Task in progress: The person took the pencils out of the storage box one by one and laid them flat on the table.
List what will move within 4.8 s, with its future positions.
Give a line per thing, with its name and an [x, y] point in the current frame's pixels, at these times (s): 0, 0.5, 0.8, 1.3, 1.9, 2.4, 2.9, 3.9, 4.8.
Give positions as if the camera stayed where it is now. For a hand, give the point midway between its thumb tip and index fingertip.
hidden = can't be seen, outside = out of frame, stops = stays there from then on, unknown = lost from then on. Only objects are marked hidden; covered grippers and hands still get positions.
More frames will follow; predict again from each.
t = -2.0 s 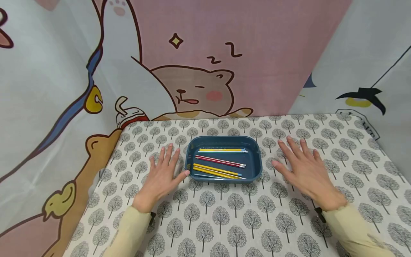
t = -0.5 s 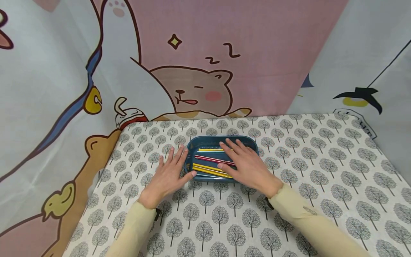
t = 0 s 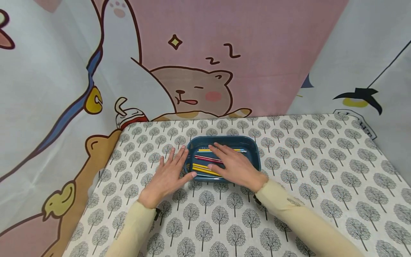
yellow pencil with blue eraser: [216, 169] [216, 169] [216, 169] [216, 169] [217, 170] [218, 168] [219, 161] [243, 151] [273, 149]
right hand: [213, 156] [210, 162] [211, 166] [213, 172] [215, 172] [216, 168] [219, 161] [245, 153] [274, 150]

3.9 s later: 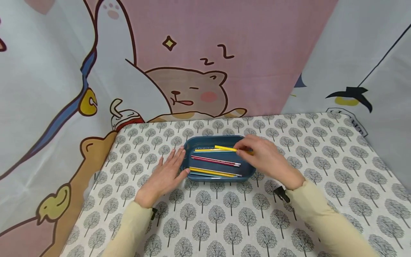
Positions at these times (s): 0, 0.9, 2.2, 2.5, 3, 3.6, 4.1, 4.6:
yellow pencil with blue eraser: [238, 150] [267, 148] [282, 150] [281, 152] [280, 153] stops
right hand: [240, 152] [269, 149] [281, 150] [279, 153] [277, 154] [277, 155] [277, 156] [277, 150]

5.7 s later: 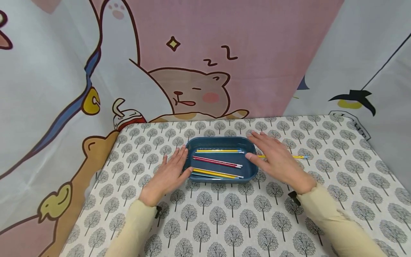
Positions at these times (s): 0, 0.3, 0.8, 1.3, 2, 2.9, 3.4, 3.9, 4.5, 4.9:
right hand: [252, 145] [241, 146] [226, 146] [215, 145] [209, 144] [206, 150] [210, 153] [213, 155] [216, 159] [216, 159]

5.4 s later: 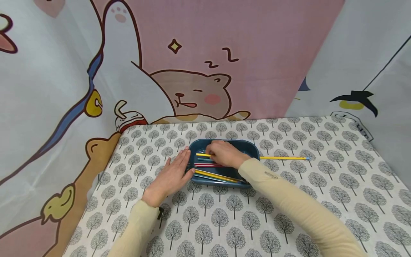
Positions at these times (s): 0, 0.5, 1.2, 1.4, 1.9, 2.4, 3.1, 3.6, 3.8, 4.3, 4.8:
yellow pencil with blue eraser: [220, 156] [217, 153] [222, 143] [226, 142] [245, 142] [262, 144] [282, 150] [291, 155] [292, 156] [291, 159] [290, 161]
right hand: [213, 156] [210, 152] [216, 145] [221, 143] [240, 143] [257, 145] [277, 150] [285, 156] [286, 157] [285, 160] [280, 162]

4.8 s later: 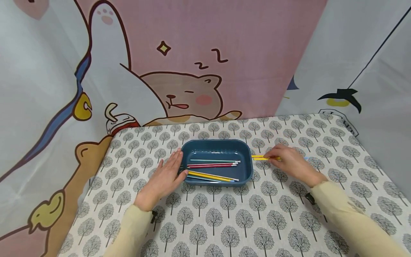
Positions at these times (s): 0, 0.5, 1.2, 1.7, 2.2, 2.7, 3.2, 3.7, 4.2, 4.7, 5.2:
right hand: [271, 160] [269, 160] [269, 162] [269, 162] [268, 163] [268, 163] [271, 161] [277, 152] [262, 146] [234, 147] [215, 144]

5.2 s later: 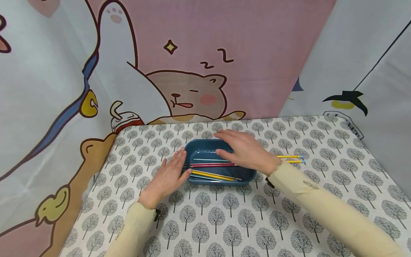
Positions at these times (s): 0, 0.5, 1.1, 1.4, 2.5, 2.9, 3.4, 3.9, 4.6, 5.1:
teal striped pencil: [218, 161] [218, 161] [218, 161] [218, 161] [218, 161] [217, 162] [217, 163] [217, 162] [215, 155] [214, 150]
right hand: [219, 143] [209, 145] [204, 148] [203, 150] [207, 161] [209, 163] [210, 166] [210, 164] [208, 156] [208, 150]

